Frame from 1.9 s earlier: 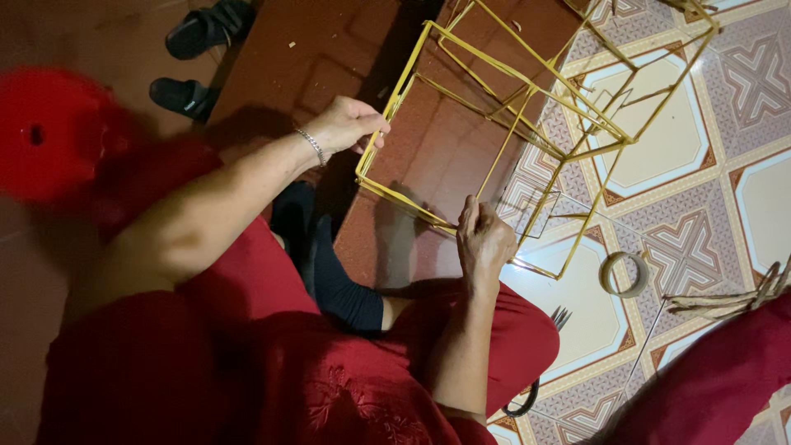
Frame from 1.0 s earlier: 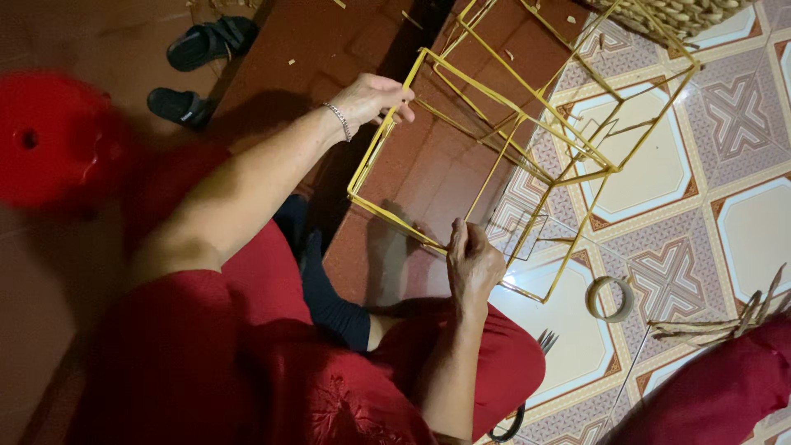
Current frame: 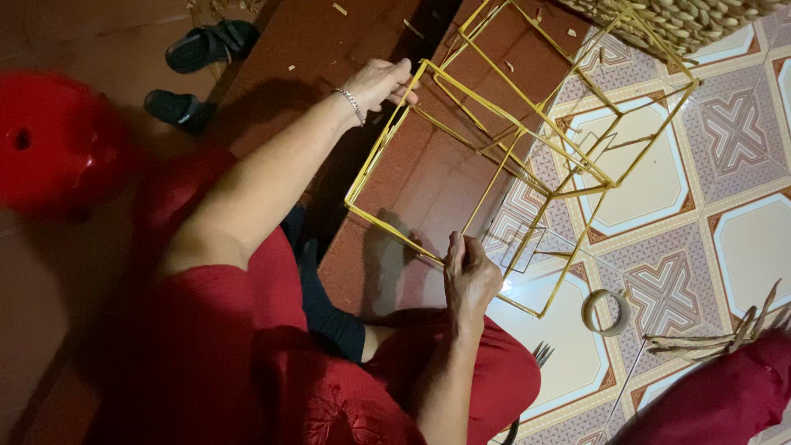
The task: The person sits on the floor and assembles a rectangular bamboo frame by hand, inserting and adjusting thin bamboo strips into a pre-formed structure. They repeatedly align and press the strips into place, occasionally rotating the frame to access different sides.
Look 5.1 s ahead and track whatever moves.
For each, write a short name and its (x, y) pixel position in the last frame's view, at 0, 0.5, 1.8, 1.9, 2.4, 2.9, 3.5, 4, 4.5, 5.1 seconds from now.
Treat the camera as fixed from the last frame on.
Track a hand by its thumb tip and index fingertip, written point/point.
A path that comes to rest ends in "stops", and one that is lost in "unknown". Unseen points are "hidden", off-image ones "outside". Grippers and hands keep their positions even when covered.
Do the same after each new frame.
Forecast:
yellow rectangular box frame: (482, 188) (483, 187) (472, 216) (468, 218) (464, 221) (461, 212) (427, 226) (447, 211) (447, 200) (453, 200)
left hand: (417, 56)/(420, 85) (418, 63)/(423, 59) (389, 249)/(367, 243) (390, 250)/(370, 244) (409, 286)/(426, 266) (426, 280)/(434, 280) (471, 194)/(481, 180) (456, 308)/(461, 297) (464, 277)/(461, 280) (472, 255)/(482, 224)
right hand: (457, 233)/(459, 239) (457, 233)/(460, 239) (550, 316)/(538, 312) (543, 314)/(532, 311) (538, 309)/(526, 313) (544, 310)/(513, 305) (537, 316)/(521, 306) (558, 313)/(536, 287) (556, 312)/(567, 276) (544, 292)/(582, 275)

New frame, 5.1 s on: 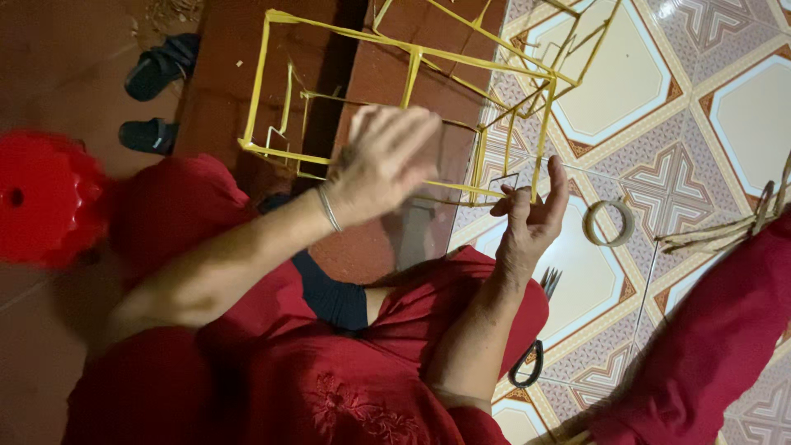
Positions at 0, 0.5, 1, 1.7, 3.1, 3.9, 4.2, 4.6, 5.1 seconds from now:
yellow rectangular box frame: (403, 117) (403, 120) (404, 116) (407, 113) (404, 122) (398, 118) (397, 116) (439, 140) (484, 135)
left hand: (431, 163)/(432, 127) (420, 57)/(403, 74) (415, 60)/(410, 73) (404, 128)/(404, 123) (413, 178)/(392, 176) (381, 138)/(362, 143) (313, 118)/(291, 142) (291, 60)/(293, 88) (322, 64)/(328, 49)
right hand: (523, 189)/(559, 162) (525, 184)/(551, 157) (527, 183)/(554, 158) (530, 183)/(558, 160) (575, 216)/(576, 171) (525, 195)/(507, 195) (546, 198)/(526, 197) (552, 244)/(533, 252) (483, 251)/(475, 249)

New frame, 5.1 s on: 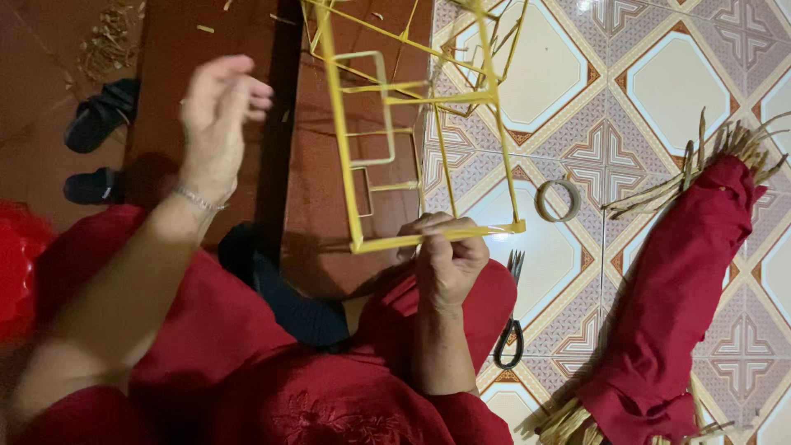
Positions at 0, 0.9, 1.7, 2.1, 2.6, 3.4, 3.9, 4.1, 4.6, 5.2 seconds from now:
yellow rectangular box frame: (414, 124) (390, 145) (390, 130) (361, 153) (323, 131) (323, 127) (330, 136) stops
left hand: (248, 79)/(253, 64) (372, 256)/(363, 257) (372, 259)/(367, 250) (309, 229)/(271, 232) (210, 125)/(166, 136) (351, 211)/(353, 198) (358, 221)/(351, 216) (363, 217)/(362, 215) (361, 220)/(360, 210) (360, 213)/(350, 217)
right hand: (433, 234)/(426, 234) (442, 266)/(450, 254) (456, 241)/(473, 208) (504, 238)/(498, 191) (486, 143)/(479, 102) (463, 209)/(460, 187) (462, 198)/(454, 203) (459, 198)/(447, 202) (478, 207)/(491, 165) (469, 210)/(480, 199)

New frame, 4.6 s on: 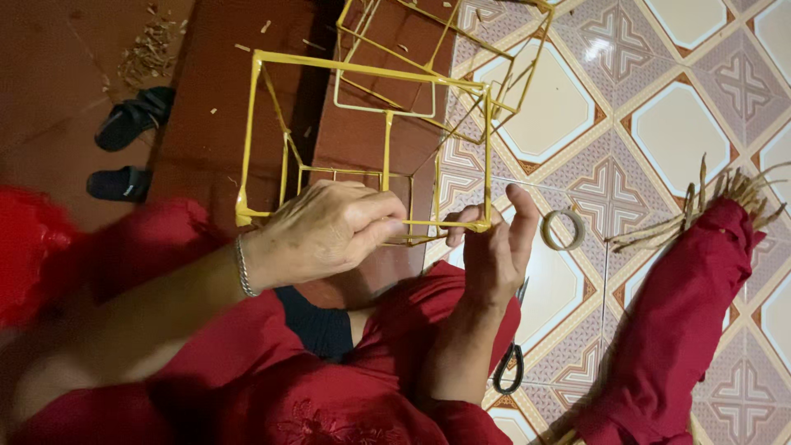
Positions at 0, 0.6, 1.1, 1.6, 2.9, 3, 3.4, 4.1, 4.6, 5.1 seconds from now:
yellow rectangular box frame: (368, 151) (368, 154) (365, 157) (311, 136) (419, 184) (417, 182) (423, 175) (419, 163) stops
left hand: (395, 226)/(394, 218) (393, 221)/(382, 224) (395, 227)/(380, 227) (335, 192)/(312, 205) (287, 188)/(296, 169) (281, 181)/(292, 160) (300, 159)/(310, 147) (412, 189)/(401, 195) (415, 200)/(400, 203) (410, 220)/(389, 209)
right hand: (497, 225)/(510, 189) (487, 229)/(497, 219) (507, 216)/(494, 210) (423, 207)/(408, 203) (411, 215)/(419, 224) (407, 212)/(417, 224) (442, 213)/(445, 212) (535, 212)/(536, 199) (532, 209)/(537, 200) (567, 222)/(536, 197)

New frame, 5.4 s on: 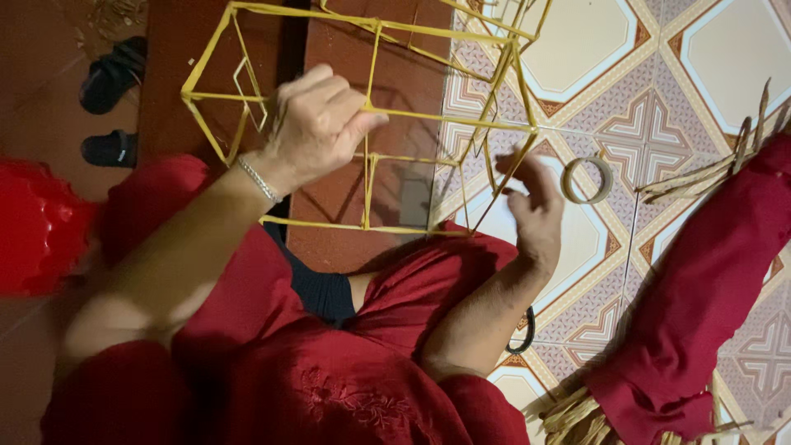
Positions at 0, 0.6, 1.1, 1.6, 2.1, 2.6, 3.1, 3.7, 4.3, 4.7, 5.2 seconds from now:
yellow rectangular box frame: (368, 117) (366, 104) (392, 106) (397, 102) (400, 104) (398, 99) (391, 101) (396, 103) stops
left hand: (386, 117)/(357, 123) (391, 74)/outside (357, 162)/(351, 159) (366, 173)/(366, 163) (382, 183)/(375, 184) (428, 209)/(434, 202) (443, 207)/(437, 204) (464, 217)/(464, 218) (388, 136)/(389, 130) (393, 152)/(385, 157) (262, 29)/(266, 19)
right hand: (514, 187)/(514, 152) (482, 171)/(482, 155) (498, 150)/(492, 144) (507, 144)/(534, 123) (509, 144)/(527, 124) (511, 145)/(522, 127) (507, 142)/(519, 125) (511, 139)/(521, 121) (515, 132)/(524, 116) (518, 131)/(527, 114) (518, 126)/(523, 112)

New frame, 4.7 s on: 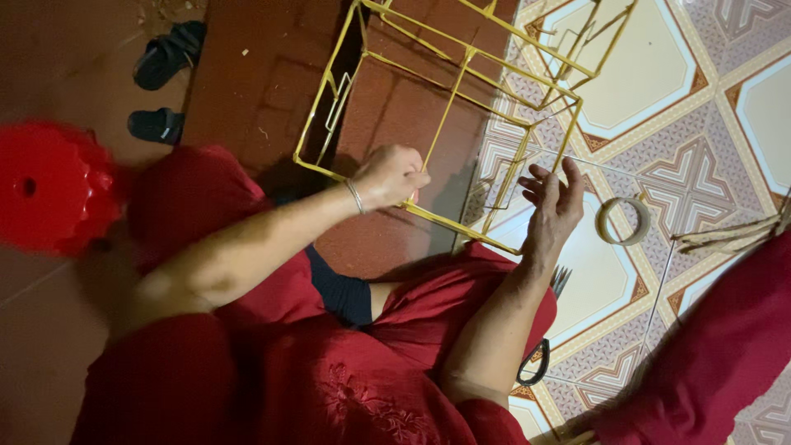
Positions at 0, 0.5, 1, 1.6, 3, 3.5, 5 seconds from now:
yellow rectangular box frame: (439, 126) (440, 126) (438, 118) (439, 117) (422, 141) (785, 98) (689, 80)
left hand: (427, 178)/(418, 182) (321, 51)/(327, 42) (336, 63)/(335, 63) (342, 56)/(347, 77) (313, 107)/(316, 98) (262, 106)/(271, 85) (212, 63)/(230, 59)
right hand: (554, 176)/(565, 159) (555, 171)/(562, 157) (556, 167)/(559, 154) (558, 165)/(561, 152) (528, 224)/(504, 225) (790, 270)/(745, 235) (480, 204)/(486, 184)

